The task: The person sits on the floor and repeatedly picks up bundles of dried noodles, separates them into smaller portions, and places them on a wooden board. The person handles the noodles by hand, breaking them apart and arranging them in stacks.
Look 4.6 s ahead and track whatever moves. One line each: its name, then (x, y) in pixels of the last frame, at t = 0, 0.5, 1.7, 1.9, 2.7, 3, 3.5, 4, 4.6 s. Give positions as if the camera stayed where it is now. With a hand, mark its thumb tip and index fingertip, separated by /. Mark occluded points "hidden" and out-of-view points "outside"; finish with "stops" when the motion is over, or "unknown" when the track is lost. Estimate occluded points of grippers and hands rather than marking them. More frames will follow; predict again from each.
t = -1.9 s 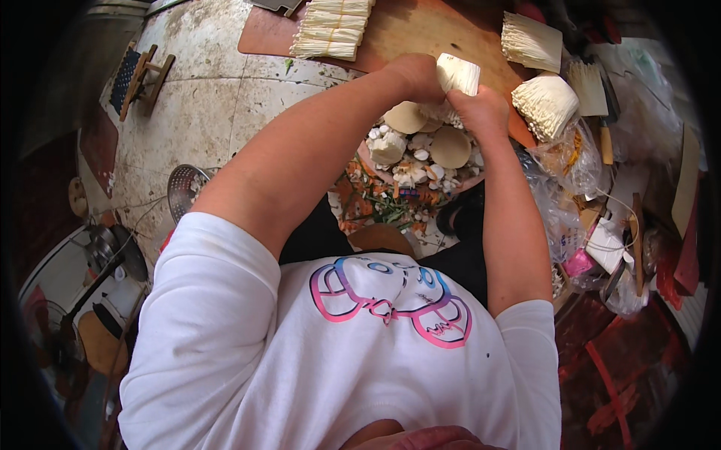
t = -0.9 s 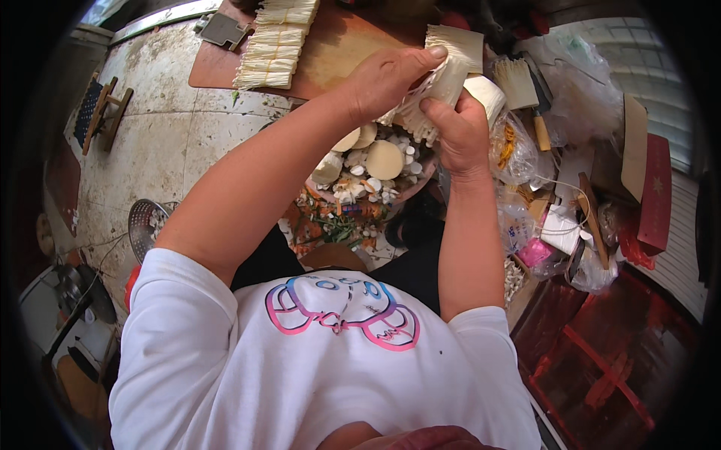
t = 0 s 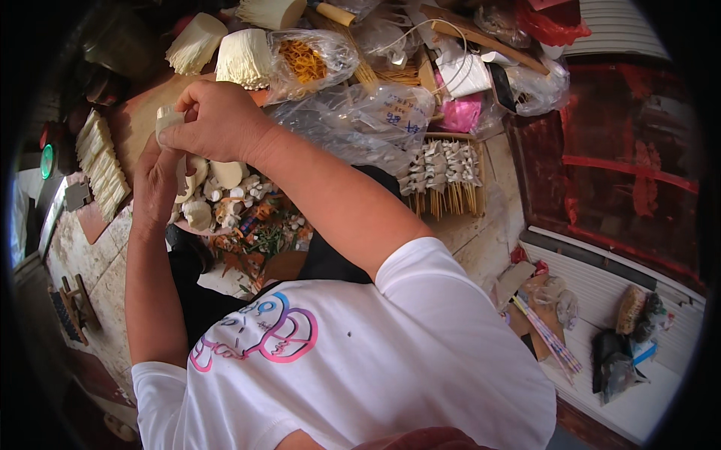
small bundle of white strands: (171, 137) (175, 155) (170, 207) (170, 221) (183, 256) (201, 259) (217, 282) (228, 276) (215, 291)
left hand: (177, 135)/(187, 131) (194, 156)/(189, 142) (195, 208)/(191, 197) (197, 219)/(190, 212) (216, 246)/(213, 249) (231, 248)/(229, 250) (256, 289)/(246, 265) (257, 282)/(249, 260) (220, 277)/(227, 273)
right hand: (169, 141)/(185, 117) (170, 151)/(183, 132) (170, 207)/(168, 188) (176, 223)/(169, 202) (189, 255)/(181, 244) (203, 252)/(197, 247) (224, 278)/(194, 247) (237, 289)/(216, 268) (217, 253)/(205, 237)

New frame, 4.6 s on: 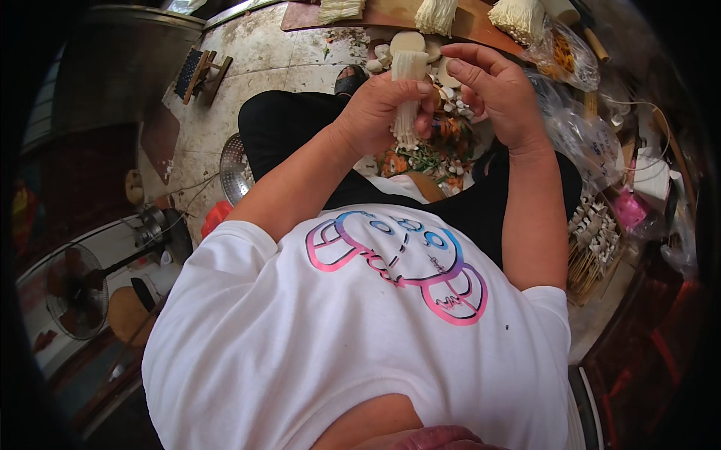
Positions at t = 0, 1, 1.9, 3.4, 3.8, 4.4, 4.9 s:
small bundle of white strands: (407, 96) (399, 89) (391, 72) (426, 95) (420, 95) (412, 78) (407, 77)
left hand: (427, 88)/(431, 95) (415, 85)/(422, 84) (406, 69)/(412, 67) (430, 120)/(421, 84) (426, 122)/(430, 82) (421, 75)/(424, 66) (401, 59)/(416, 68)
right hand: (447, 69)/(440, 59) (432, 91)/(431, 84) (428, 95)/(402, 92) (427, 106)/(421, 90) (447, 81)/(419, 81) (441, 72)/(426, 72) (442, 70)/(435, 64)

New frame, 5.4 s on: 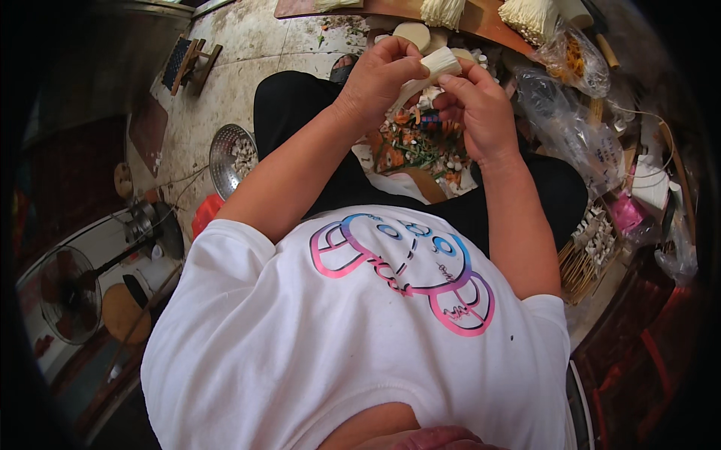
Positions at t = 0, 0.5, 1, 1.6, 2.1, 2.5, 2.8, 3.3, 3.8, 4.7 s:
thick clump of white strands: (443, 11) (443, 11) (443, 11) (443, 11) (443, 11) (443, 11) (443, 11) (447, 12) outside outside
small bundle of white strands: (426, 73) (432, 64) outside outside outside outside stops
left hand: (422, 69)/(420, 60) (418, 77)/(417, 58) (364, 4)/outside outside outside outside outside outside outside (459, 5)/outside
right hand: (444, 74)/(439, 64) (437, 67)/(435, 58) (434, 48)/(436, 37) (398, 84)/(397, 72) (396, 81)/(397, 71) (437, 41)/(438, 40) (457, 15)/(479, 17) (445, 6)/(475, 6) outside outside

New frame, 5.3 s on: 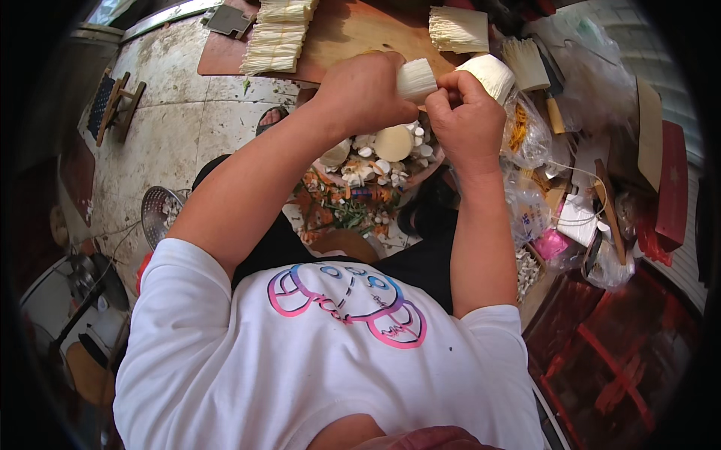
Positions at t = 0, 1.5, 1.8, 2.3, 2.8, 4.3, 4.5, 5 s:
thick clump of white strands: (413, 82) (370, 37) (372, 37) (377, 38) (382, 38) (422, 53) (427, 55) (416, 54)
left hand: (407, 108)/(391, 77) (380, 42)/(368, 29) (381, 44)/(369, 30) (386, 47)/(375, 33) (390, 50)/(381, 33) (435, 70)/(428, 43) (441, 81)/(441, 53) (413, 81)/(429, 56)
right hand: (433, 91)/(438, 85) (354, 177)/(353, 173) (344, 174)/(343, 171) (338, 172)/(335, 168) (337, 179)/(335, 170) (413, 83)/(434, 65) (424, 85)/(435, 76) (432, 93)/(442, 89)

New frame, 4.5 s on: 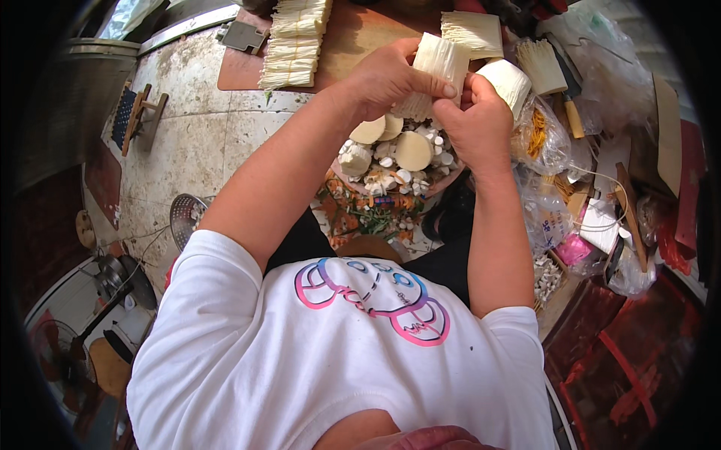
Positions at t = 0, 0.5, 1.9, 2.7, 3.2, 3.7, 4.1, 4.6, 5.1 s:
thick clump of white strands: (436, 71) (427, 68) hidden (416, 75) stops
small bundle of white strands: hidden (454, 82) (451, 65) (448, 99) (442, 112) (449, 107) (448, 100) (448, 101) (453, 105)
left hand: (453, 95)/(452, 65) (426, 94)/(442, 67) (450, 67)/(464, 68) (444, 111)/(445, 102) (447, 107)/(455, 105) (458, 103)/(461, 97) (456, 109)/(453, 102) (451, 109)/(450, 102) (440, 121)/(445, 94)
right hand: (438, 99)/(449, 87) (445, 106)/(456, 100) (453, 106)/(469, 84) (461, 99)/(454, 82) (461, 96)/(452, 87) (473, 93)/(466, 77) (468, 99)/(461, 80) (462, 98)/(460, 79) (455, 94)/(453, 85)

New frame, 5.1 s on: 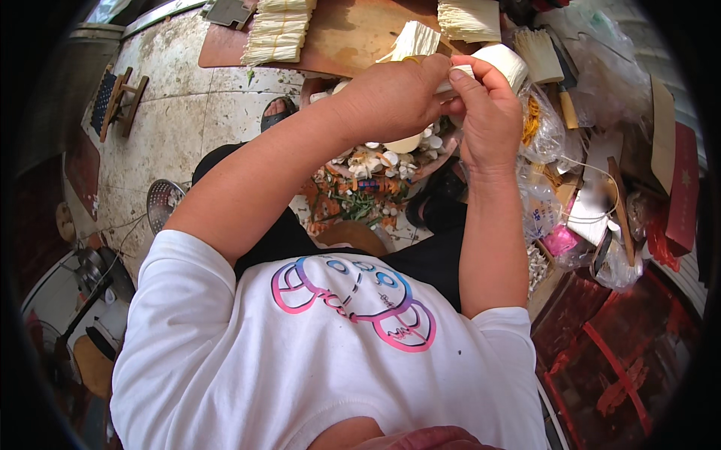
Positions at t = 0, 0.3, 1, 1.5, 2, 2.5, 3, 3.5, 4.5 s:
small bundle of white strands: (451, 82) (432, 95) (449, 85) (430, 112) (437, 108) (438, 98) (446, 99) (373, 18) (413, 34)
left hand: (436, 98)/(442, 72) (456, 120)/(455, 110) (442, 101)/(440, 76) (443, 142)/(447, 116) (456, 133)/(457, 113) (450, 119)/(445, 119) (449, 123)/(445, 117) (388, 1)/(388, 3) (418, 40)/(413, 45)
right hand: (455, 70)/(452, 62) (451, 86)/(444, 74) (444, 82)/(450, 63) (446, 102)/(452, 69) (448, 94)/(453, 80) (445, 89)/(452, 64) (439, 98)/(444, 83) (469, 42)/(463, 43) (422, 64)/(424, 72)

